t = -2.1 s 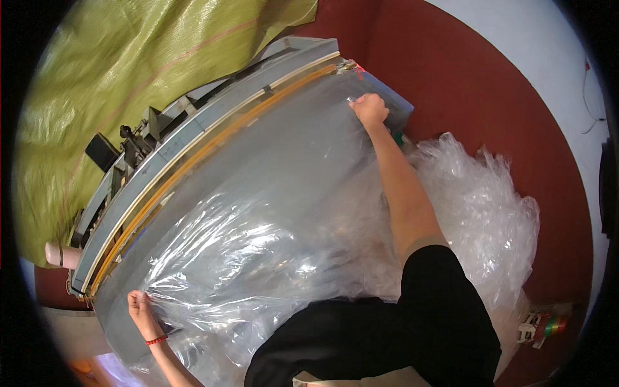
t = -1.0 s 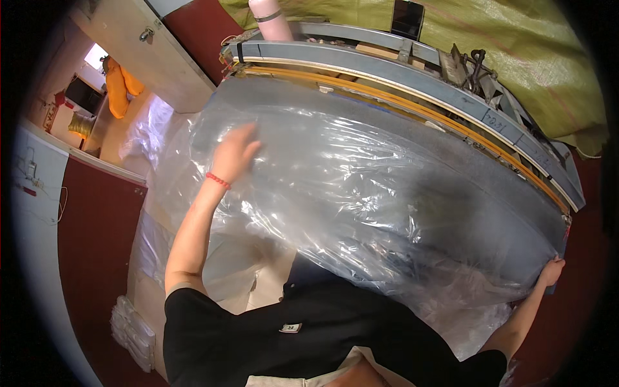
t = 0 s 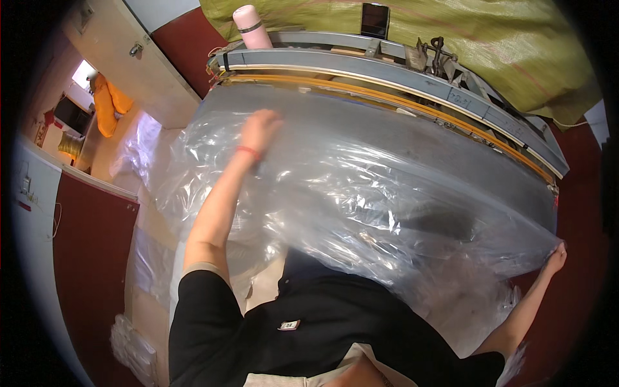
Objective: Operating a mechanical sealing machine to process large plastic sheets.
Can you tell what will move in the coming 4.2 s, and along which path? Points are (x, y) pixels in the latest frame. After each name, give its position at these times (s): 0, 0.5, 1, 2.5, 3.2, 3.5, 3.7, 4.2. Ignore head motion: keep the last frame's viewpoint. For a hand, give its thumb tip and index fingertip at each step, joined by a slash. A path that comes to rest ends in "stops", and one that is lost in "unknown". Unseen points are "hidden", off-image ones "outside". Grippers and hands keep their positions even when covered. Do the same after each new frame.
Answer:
large clear plastic sheet: (343, 203) (392, 191) (407, 185) (314, 204) (362, 206) (385, 218) (409, 226) (438, 253)
left hand: (280, 122)/(277, 118) (245, 80)/(249, 83) (250, 75)/(250, 83) (231, 161)/(238, 166) (152, 93)/(150, 89) (221, 113)/(216, 104) (217, 103)/(211, 100) (491, 242)/(492, 234)
right hand: (563, 243)/(559, 244) (559, 203)/(556, 204) (544, 175)/(542, 181) (341, 135)/(344, 136) (563, 250)/(560, 255) (552, 241)/(553, 247) (553, 234)/(556, 240) (552, 234)/(552, 240)

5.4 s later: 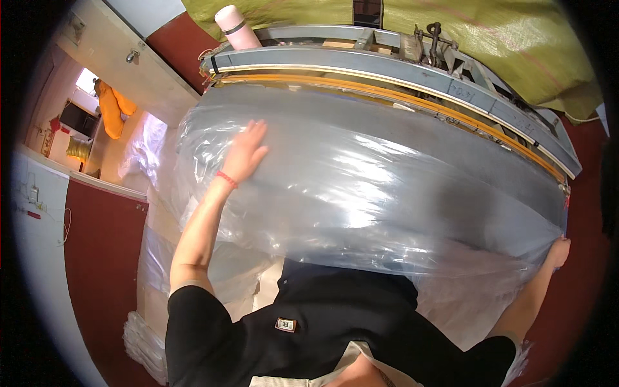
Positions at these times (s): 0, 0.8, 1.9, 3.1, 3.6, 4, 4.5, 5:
large clear plastic sheet: (348, 198) (366, 192) (405, 181) (320, 204) (355, 214) (408, 225) (439, 240) (444, 239)
left hand: (264, 149)/(265, 129) (271, 105)/(268, 103) (230, 80)/(233, 80) (214, 188)/(210, 189) (165, 107)/(166, 101) (209, 105)/(197, 99) (459, 205)/(462, 204) (526, 237)/(529, 228)
right hand: (564, 235)/(564, 241) (584, 258)/(579, 254) (565, 181)/(561, 182) (397, 142)/(402, 143) (570, 232)/(570, 233) (560, 239)/(561, 242) (561, 242)/(561, 247) (561, 238)/(561, 241)

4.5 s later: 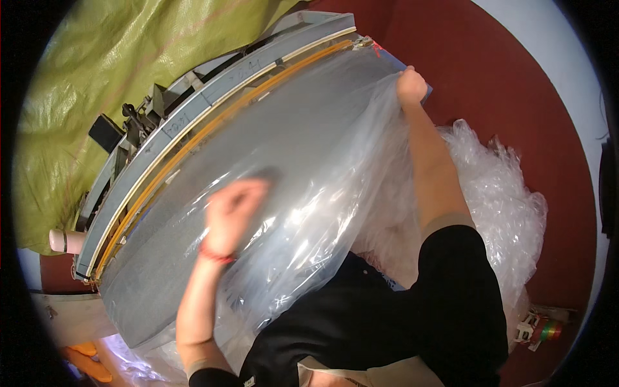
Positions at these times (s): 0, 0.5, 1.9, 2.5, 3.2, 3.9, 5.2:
large clear plastic sheet: (295, 218) (304, 207) (241, 260) (247, 250) (240, 217) (231, 236) (212, 298)
left hand: (257, 195)/(260, 190) (349, 126)/(346, 116) (166, 279)/(156, 272) (143, 256)/(140, 257) (105, 260)/(109, 265) (105, 279)/(116, 291) (181, 262)/(172, 256)
right hand: (404, 73)/(410, 75) (400, 71)/(403, 73) (401, 67)/(408, 69) (434, 57)/(429, 59) (331, 47)/(337, 50) (346, 48)/(348, 45) (161, 213)/(160, 216)

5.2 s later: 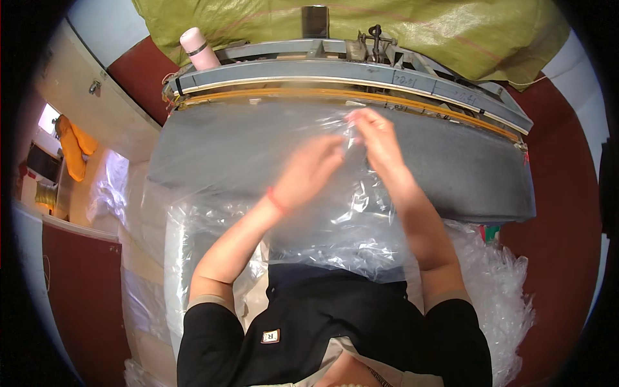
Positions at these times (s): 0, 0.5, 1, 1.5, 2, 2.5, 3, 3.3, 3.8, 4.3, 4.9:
large clear plastic sheet: (324, 208) (327, 212) (319, 190) (316, 207) (322, 218) (362, 184) (368, 176) (355, 178) (309, 183) (315, 206) (312, 203)
left hand: (340, 161)/(339, 149) (220, 233)/(232, 213) (201, 167)/(194, 143) (234, 161)/(233, 145) (233, 150)/(230, 146) (209, 104)/(210, 108) (208, 97)/(210, 104) (207, 101)/(206, 101) (166, 136)/(163, 134) (200, 182)/(199, 170) (186, 138)/(187, 136)
right hand: (355, 116)/(349, 117) (513, 161)/(510, 164) (527, 180)/(527, 184) (529, 185)/(529, 189) (557, 200)/(553, 197) (515, 144)/(513, 146) (514, 138)/(514, 141) (512, 129)/(516, 131) (365, 127)/(370, 129) (493, 185)/(496, 188) (495, 186)/(497, 189)

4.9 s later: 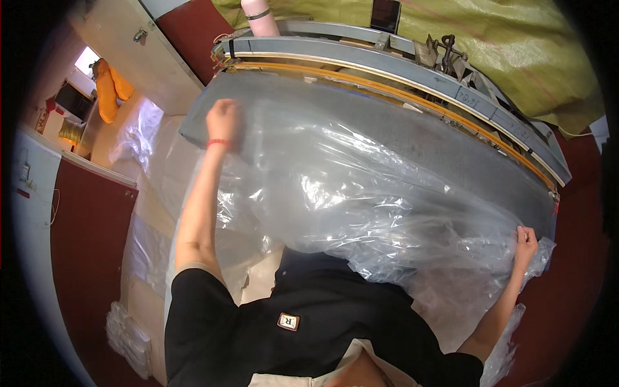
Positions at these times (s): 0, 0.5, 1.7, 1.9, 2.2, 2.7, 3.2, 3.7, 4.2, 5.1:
large clear plastic sheet: (348, 198) (351, 200) (393, 183) (394, 184) (391, 184) (357, 209) (350, 219) (379, 216) (340, 167) (342, 187)
left hand: (232, 103)/(233, 101) (283, 130)/(277, 114) (281, 66)/(279, 72) (272, 67)/(271, 71) (273, 77)/(275, 81) (322, 130)/(324, 123) (381, 186)/(383, 177) (269, 213)/(274, 211) (220, 101)/(204, 89) (209, 172)/(209, 171)
right hand: (522, 228)/(523, 233) (522, 232)/(523, 235) (534, 167)/(532, 171) (535, 172)/(536, 175) (536, 178)/(534, 179) (481, 303)/(483, 307) (370, 131)/(376, 106) (516, 154)/(513, 150) (555, 236)/(556, 238) (565, 216)/(566, 220)

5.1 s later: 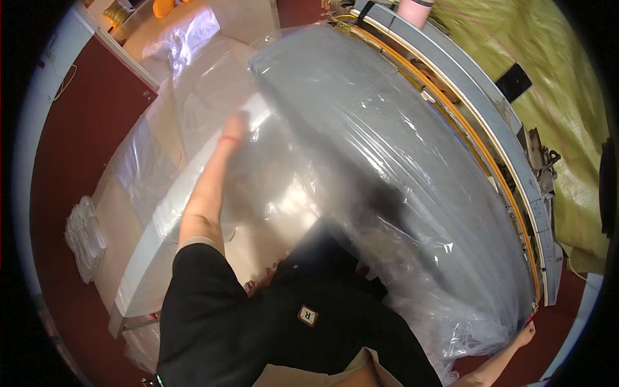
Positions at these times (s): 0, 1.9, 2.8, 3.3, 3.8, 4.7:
large clear plastic sheet: (363, 189) (363, 190) (456, 288) (462, 299) (454, 297) (420, 264)
left hand: (245, 117)/(244, 116) (154, 220)/(150, 207) (501, 250)/(501, 241) (510, 271)/(506, 264) (466, 232)/(462, 230) (296, 78)/(291, 75)
right hand: (533, 320)/(531, 323) (532, 208)/(535, 198) (485, 313)/(494, 306) (514, 284)/(519, 281) (510, 327)/(507, 332) (513, 329)/(512, 331)

